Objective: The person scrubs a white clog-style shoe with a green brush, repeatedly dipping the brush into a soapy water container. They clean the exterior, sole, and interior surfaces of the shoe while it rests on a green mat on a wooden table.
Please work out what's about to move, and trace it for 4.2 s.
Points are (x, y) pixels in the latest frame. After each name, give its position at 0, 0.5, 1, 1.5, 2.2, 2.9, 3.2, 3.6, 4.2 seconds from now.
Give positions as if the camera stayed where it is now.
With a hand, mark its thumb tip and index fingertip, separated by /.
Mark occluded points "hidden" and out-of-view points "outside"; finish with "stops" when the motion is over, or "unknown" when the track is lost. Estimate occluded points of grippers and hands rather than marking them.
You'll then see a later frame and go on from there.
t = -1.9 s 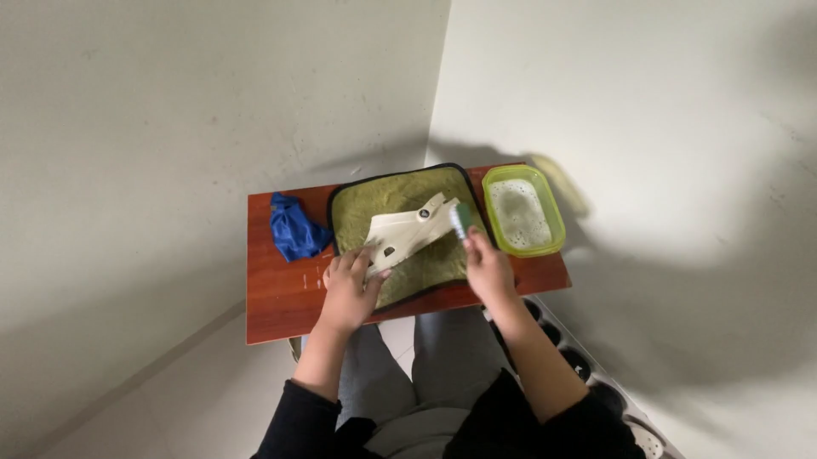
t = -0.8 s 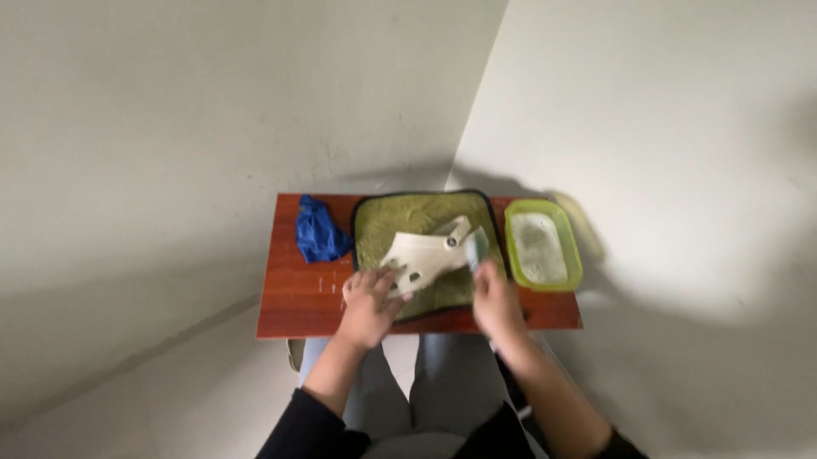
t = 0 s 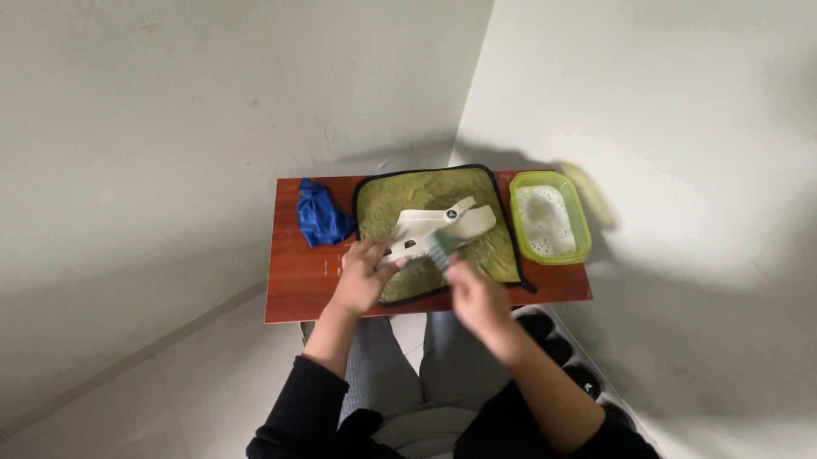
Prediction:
green scrub brush: (443, 250) (470, 227) (472, 231) (485, 231) (462, 244) (454, 248) (466, 240) (468, 240) (471, 245)
right hand: (453, 280)/(445, 274) (469, 265)/(465, 257) (477, 259)/(474, 255) (483, 261)/(479, 260) (465, 277)/(463, 276) (461, 279)/(456, 271) (472, 273)/(469, 274) (477, 272)/(475, 269) (480, 278)/(476, 273)

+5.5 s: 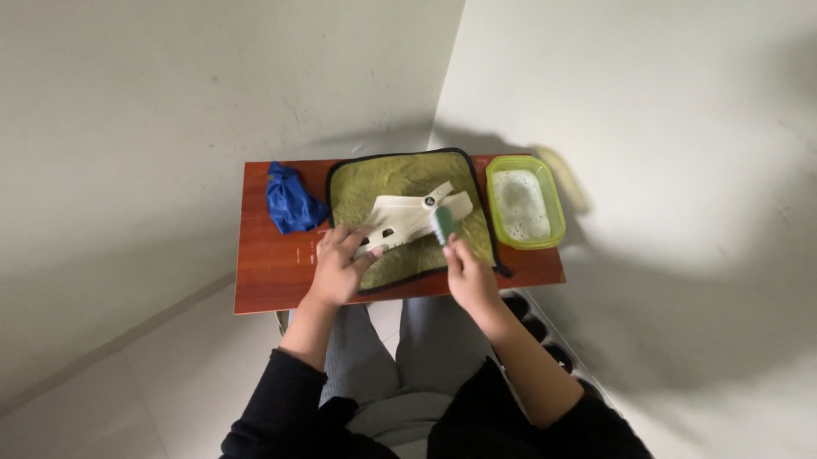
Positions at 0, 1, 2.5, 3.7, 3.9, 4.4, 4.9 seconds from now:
green scrub brush: (444, 226) (422, 226) (419, 220) (428, 220) (404, 239) (412, 231) (407, 233)
right hand: (446, 251)/(449, 254) (427, 253)/(426, 244) (418, 247)/(420, 237) (433, 246)/(435, 241) (411, 268)/(409, 250) (418, 258)/(415, 247) (416, 256)/(415, 245)

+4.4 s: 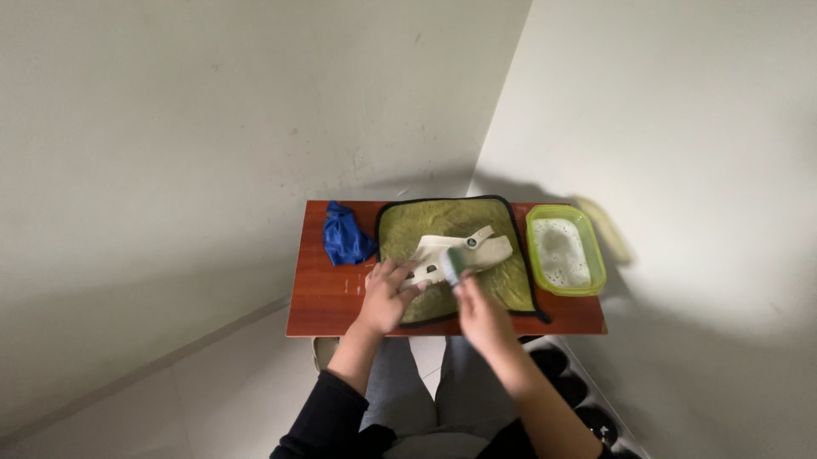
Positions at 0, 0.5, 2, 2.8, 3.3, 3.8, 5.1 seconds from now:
green scrub brush: (453, 266) (448, 268) (422, 275) (465, 254) (436, 280) (472, 261) (462, 261)
right hand: (458, 292)/(455, 282) (455, 290)/(455, 281) (438, 302)/(429, 295) (467, 280)/(465, 270) (447, 307)/(444, 298) (470, 282)/(485, 274) (467, 279)/(480, 284)

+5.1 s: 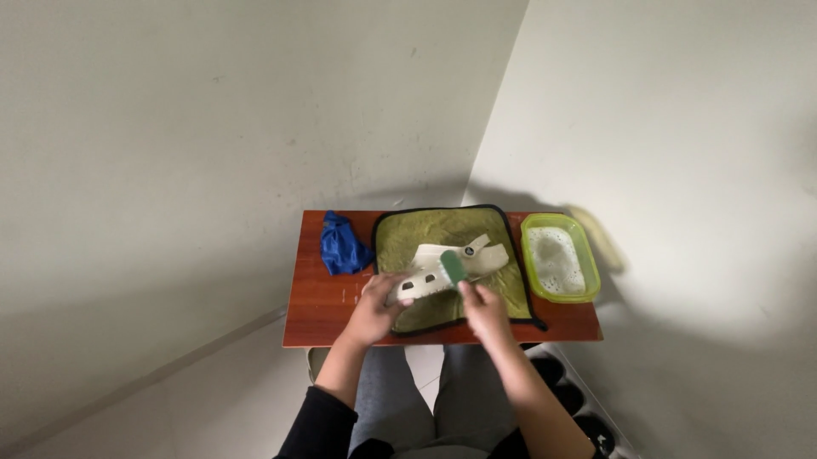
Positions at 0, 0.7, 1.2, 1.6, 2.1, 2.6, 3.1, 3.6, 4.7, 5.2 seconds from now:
green scrub brush: (453, 269) (438, 278) (453, 264) (449, 269) (457, 263) (423, 284) (456, 260) (449, 261) (439, 267) (464, 249)
right hand: (459, 286)/(471, 292) (439, 295)/(445, 313) (458, 279)/(461, 296) (450, 283)/(452, 305) (462, 276)/(466, 296) (433, 297)/(438, 315) (461, 276)/(462, 298) (458, 273)/(464, 296) (445, 284)/(444, 300) (468, 265)/(471, 280)

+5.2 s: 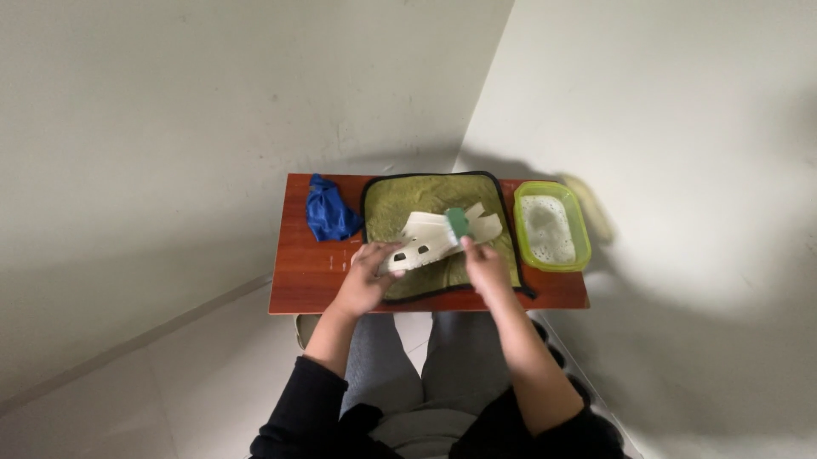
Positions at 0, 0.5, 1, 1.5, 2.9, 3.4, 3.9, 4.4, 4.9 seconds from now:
white clog shoe: (433, 238) (440, 238) (438, 240) (438, 239) (440, 247) (448, 252) (437, 252) (438, 244) (428, 243)
green scrub brush: (458, 227) (430, 260) (493, 225) (493, 229) (408, 269) (430, 268) (492, 242) (427, 259) (442, 228)
left hand: (403, 276)/(403, 248) (404, 277)/(403, 248) (402, 277)/(402, 250) (402, 275)/(402, 250) (396, 284)/(381, 253) (388, 281)/(385, 258) (389, 287)/(377, 249) (413, 276)/(383, 254) (406, 273)/(379, 252)
right hand: (462, 244)/(464, 258) (438, 271)/(443, 294) (497, 241)/(495, 266) (498, 244)/(495, 265) (408, 287)/(417, 308) (436, 289)/(444, 308) (494, 263)/(487, 286) (429, 282)/(436, 297) (444, 242)/(441, 259)

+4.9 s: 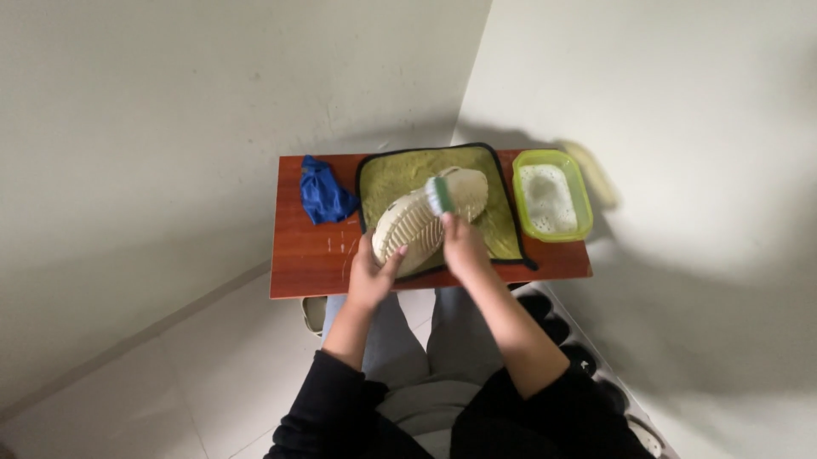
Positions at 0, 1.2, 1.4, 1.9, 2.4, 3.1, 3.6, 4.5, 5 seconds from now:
white clog shoe: (428, 215) (431, 225) (432, 225) (433, 232) (429, 233) (427, 229) (427, 227) (427, 224) (420, 204)
green scrub brush: (440, 199) (446, 208) (493, 185) (469, 207) (490, 202) (449, 213) (484, 197) (454, 214) (473, 188)
left hand: (407, 247)/(379, 228) (400, 256)/(379, 230) (399, 257)/(377, 231) (397, 265)/(373, 236) (395, 264)/(371, 237) (389, 260)/(366, 232) (394, 261)/(369, 233) (396, 261)/(370, 235) (389, 223)/(370, 213)
right hand: (443, 213)/(441, 231) (442, 227)/(449, 248) (485, 198)/(481, 220) (469, 218)/(469, 237) (485, 220)/(486, 241) (451, 234)/(455, 252) (482, 212)/(490, 232) (457, 230)/(464, 250) (473, 210)/(492, 213)

